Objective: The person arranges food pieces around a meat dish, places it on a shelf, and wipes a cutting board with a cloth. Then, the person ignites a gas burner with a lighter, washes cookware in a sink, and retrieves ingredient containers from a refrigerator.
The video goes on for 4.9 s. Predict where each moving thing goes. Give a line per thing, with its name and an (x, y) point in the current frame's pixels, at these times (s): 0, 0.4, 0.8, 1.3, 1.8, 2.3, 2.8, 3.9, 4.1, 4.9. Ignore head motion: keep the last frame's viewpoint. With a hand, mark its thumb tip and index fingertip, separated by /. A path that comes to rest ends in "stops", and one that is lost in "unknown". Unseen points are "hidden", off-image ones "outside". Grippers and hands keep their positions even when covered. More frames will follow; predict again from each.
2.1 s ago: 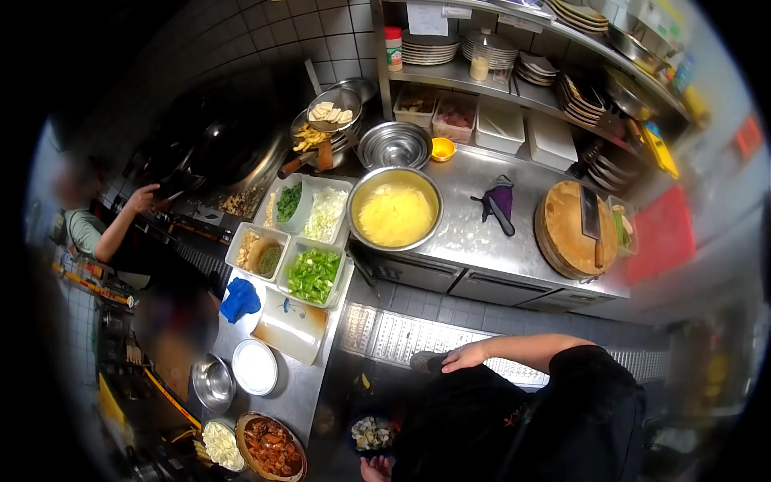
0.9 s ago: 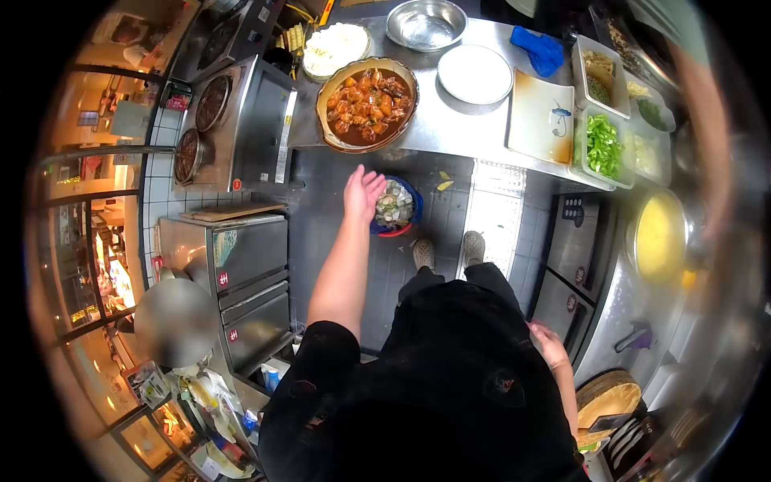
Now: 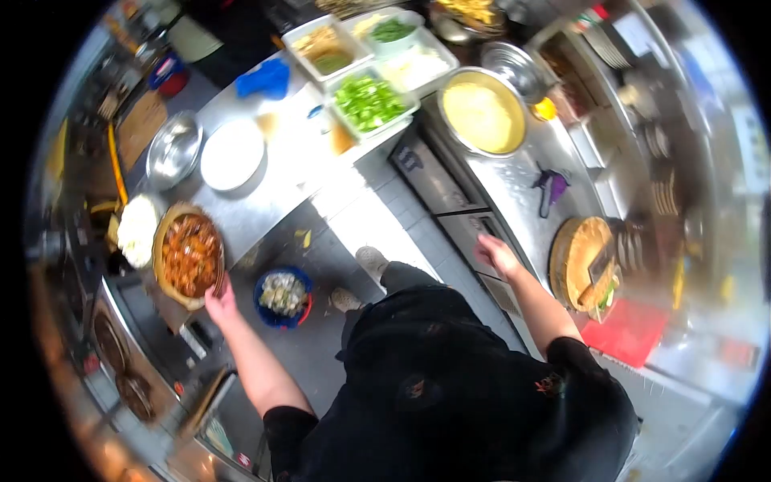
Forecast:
clay pot of braised meat: (189, 254) (210, 265) (241, 320) (266, 449) outside outside outside outside stops
left hand: (211, 274)/(215, 260) (239, 298)/(234, 288) (281, 351)/(268, 344) (307, 464)/(297, 463) outside outside outside outside outside outside
right hand: (483, 237)/(478, 242) (460, 188)/(451, 197) (408, 223)/(411, 226) (286, 341)/(290, 337) (236, 459)/(239, 451) outside (189, 472)/(188, 469) outside outside outside

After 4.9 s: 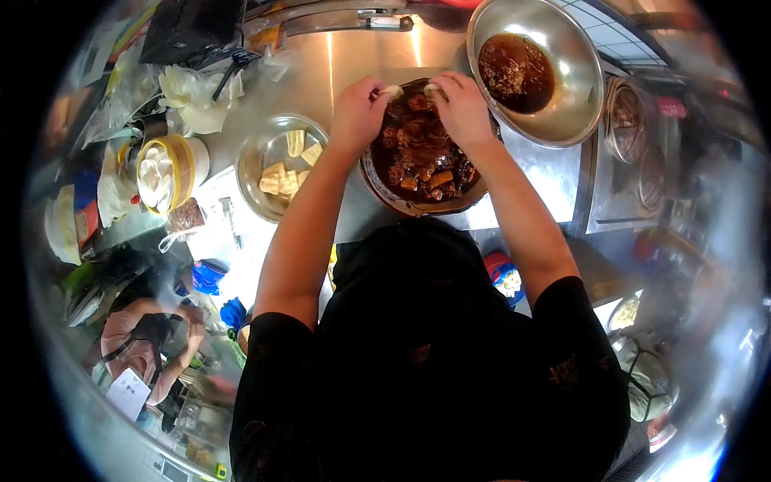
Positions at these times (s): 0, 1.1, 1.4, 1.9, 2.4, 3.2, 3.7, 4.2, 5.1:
pale dough piece: hidden hidden (304, 149) (472, 109) (452, 89) (457, 96) stops
pale dough piece: hidden hidden hidden (273, 170) (373, 131) stops
pale dough piece: hidden hidden hidden hidden hidden (297, 162) (315, 151) (492, 147) (487, 127)
pale dough piece: hidden hidden hidden hidden hidden hidden (265, 158) (383, 164) (374, 168)
left hand: (387, 94)/(382, 90) (269, 191)/(268, 188) (270, 193)/(270, 188) (277, 190)/(273, 187) (369, 127)/(369, 122) (282, 180)/(274, 173) (265, 178)/(266, 179) (364, 173)/(368, 169) (369, 164)/(368, 165)
right hand: (437, 92)/(436, 82) (309, 168)/(309, 163) (306, 160)/(305, 155) (478, 120)/(478, 105) (453, 95)/(450, 88) (303, 168)/(302, 163) (320, 155)/(308, 143) (503, 152)/(507, 145) (491, 135)/(501, 122)

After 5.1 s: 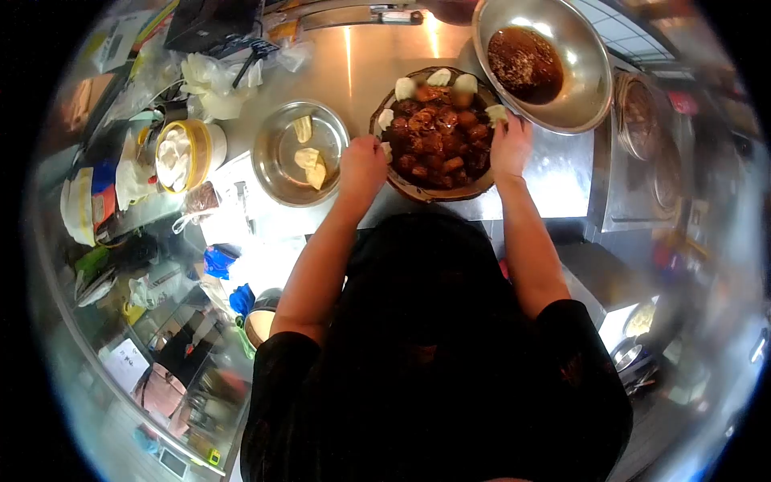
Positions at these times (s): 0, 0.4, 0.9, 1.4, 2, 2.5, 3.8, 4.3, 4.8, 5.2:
pale dough piece: hidden hidden (311, 157) (329, 173) (408, 188) (404, 178) stops
pale dough piece: (302, 129) (302, 129) (298, 133) (360, 158) (435, 193) (475, 173) stops
pale dough piece: hidden hidden hidden hidden (316, 162) (316, 162) (497, 164) (493, 162) (500, 158) (500, 158)
pale dough piece: hidden hidden hidden hidden (314, 175) (314, 175) (457, 183) (430, 190) (440, 186) (448, 184)
left hand: (378, 146)/(378, 148) (332, 157)/(326, 149) (296, 163)/(289, 156) (314, 187)/(310, 167) (410, 196)/(408, 187) (346, 183)/(340, 172) (464, 194)/(461, 185) (485, 199)/(486, 196) (447, 202)/(443, 187) (358, 218)/(349, 205)
right hand: (500, 121)/(509, 107) (385, 141)/(378, 128) (300, 138)/(298, 135) (375, 153)/(370, 139) (449, 203)/(448, 198) (410, 193)/(401, 178) (516, 173)/(510, 169) (515, 178)/(508, 173) (538, 191)/(536, 174) (522, 211)/(530, 192)

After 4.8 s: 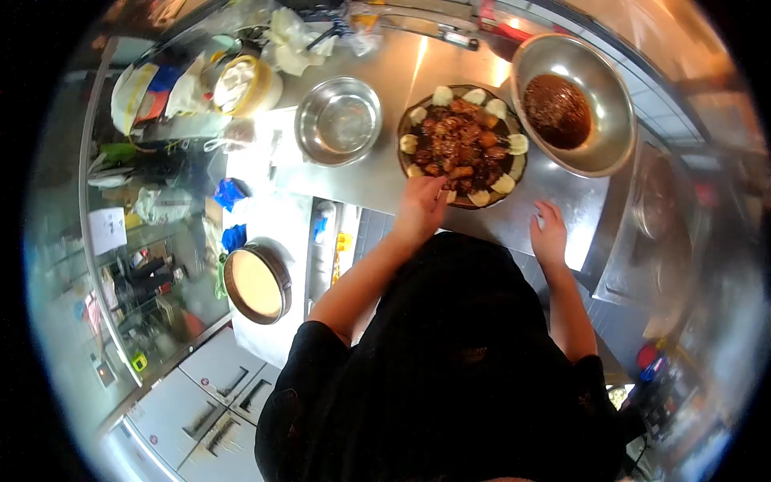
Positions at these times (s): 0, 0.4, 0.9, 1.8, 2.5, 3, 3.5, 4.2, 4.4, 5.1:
clay pot of braised meat: (463, 146) (463, 146) (463, 147) (464, 163) (464, 163) (464, 163) (458, 152) hidden hidden hidden
left hand: (444, 193)/(444, 178) (364, 190)/(361, 178) (406, 161)/(407, 142) (416, 193)/(424, 177) (418, 198)/(425, 186) (419, 199)/(429, 185) (431, 188)/(443, 191) (514, 330)/(512, 323) (511, 345)/(509, 336) (510, 365)/(507, 353)
right hand: (535, 220)/(537, 204) (516, 237)/(528, 222) (493, 277)/(508, 267) (493, 360)/(506, 359) (469, 390)/(479, 391) (481, 369)/(493, 369) (483, 355)/(496, 354) (409, 383)/(413, 384) (401, 393)/(404, 392) (395, 403)/(395, 400)

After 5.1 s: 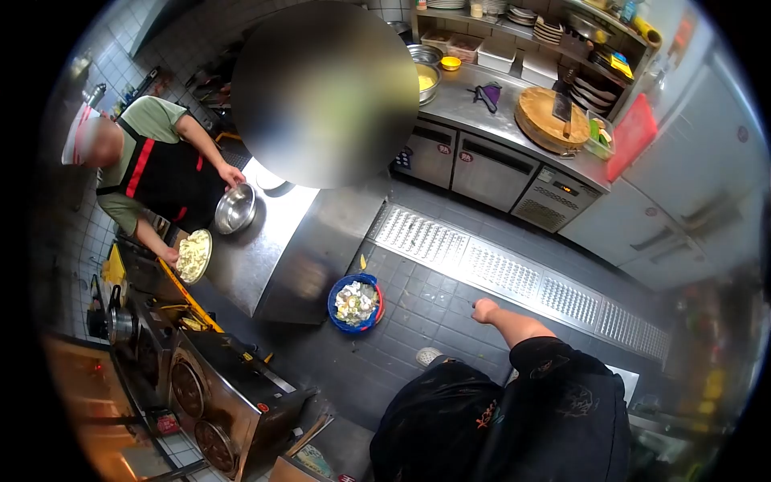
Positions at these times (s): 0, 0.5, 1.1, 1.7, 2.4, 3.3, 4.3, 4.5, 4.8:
left hand: (323, 429)/(330, 424) (318, 439)/(327, 434) outside outside outside outside outside outside outside
right hand: (475, 315)/(475, 309) (468, 313)/(471, 309) (365, 388)/(357, 381) outside outside outside outside (180, 478)/(173, 477) (197, 453)/(193, 450)

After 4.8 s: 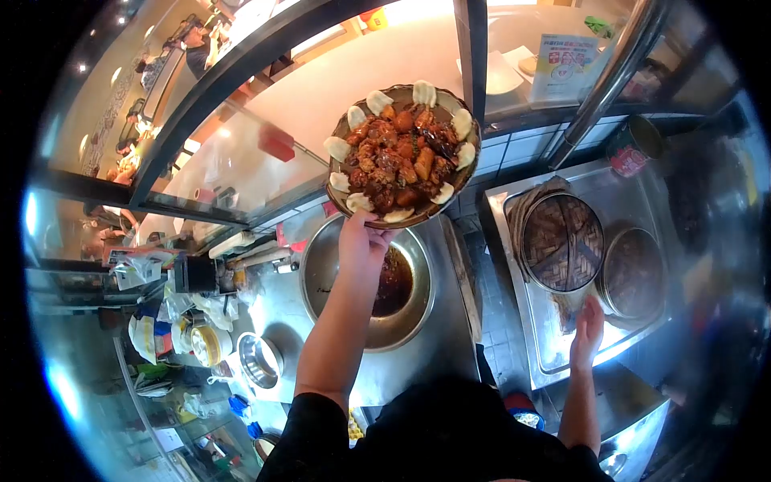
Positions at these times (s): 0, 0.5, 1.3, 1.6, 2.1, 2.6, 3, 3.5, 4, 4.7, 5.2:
clay pot of braised meat: (402, 155) (382, 102) (352, 99) (352, 99) (352, 99) (352, 99) hidden hidden hidden hidden hidden
empty steel bowl: (608, 472) (608, 472) (608, 472) (608, 472) (608, 472) (608, 472) (608, 472) (608, 472) (608, 472) outside outside
white square plate: (498, 72) (498, 72) (498, 72) (474, 70) (491, 150) (502, 262) (559, 415) outside outside outside outside
sliding glass pane with red handle: (229, 163) (229, 163) (229, 163) (229, 163) (229, 163) (276, 138) (355, 44) hidden hidden hidden hidden
pale dough piece: (337, 148) (332, 111) (314, 94) (314, 94) hidden hidden hidden hidden hidden hidden hidden
pale dough piece: (355, 117) (341, 88) (322, 80) (322, 80) hidden hidden hidden hidden hidden hidden hidden
pale dough piece: (378, 102) (358, 75) (336, 69) hidden hidden hidden hidden hidden hidden hidden hidden
pale dough piece: (340, 182) (337, 132) (309, 111) (309, 111) hidden hidden hidden hidden hidden hidden hidden
pale dough piece: (424, 94) (390, 60) (348, 63) (348, 63) hidden hidden hidden hidden hidden hidden hidden
pale dough piece: (359, 202) (356, 141) (319, 125) (319, 125) hidden hidden hidden hidden hidden hidden hidden
pale dough piece: (398, 214) (390, 137) (338, 127) (338, 127) hidden hidden hidden hidden hidden hidden hidden
pale dough piece: (465, 155) (433, 86) (393, 72) (393, 72) hidden hidden hidden hidden hidden hidden hidden
pale dough piece: (461, 123) (423, 67) (377, 63) (377, 63) hidden hidden hidden hidden hidden hidden hidden
pale dough piece: (443, 193) (425, 114) (393, 94) (393, 94) hidden hidden hidden hidden hidden hidden hidden
left hand: (374, 215)/(376, 196) (373, 143)/(374, 133) (356, 128)/(364, 128) (315, 200)/(292, 176) (257, 193)/(235, 172) (314, 146)/(307, 118) (418, 75)/(420, 55) (547, 362)/(561, 339) outside outside outside
right hand: (584, 314)/(593, 297) (554, 302)/(566, 280) (449, 91)/(449, 96) (471, 75)/(457, 82) (456, 73)/(451, 71) (502, 288)/(485, 293) (545, 435)/(530, 433) outside outside outside outside

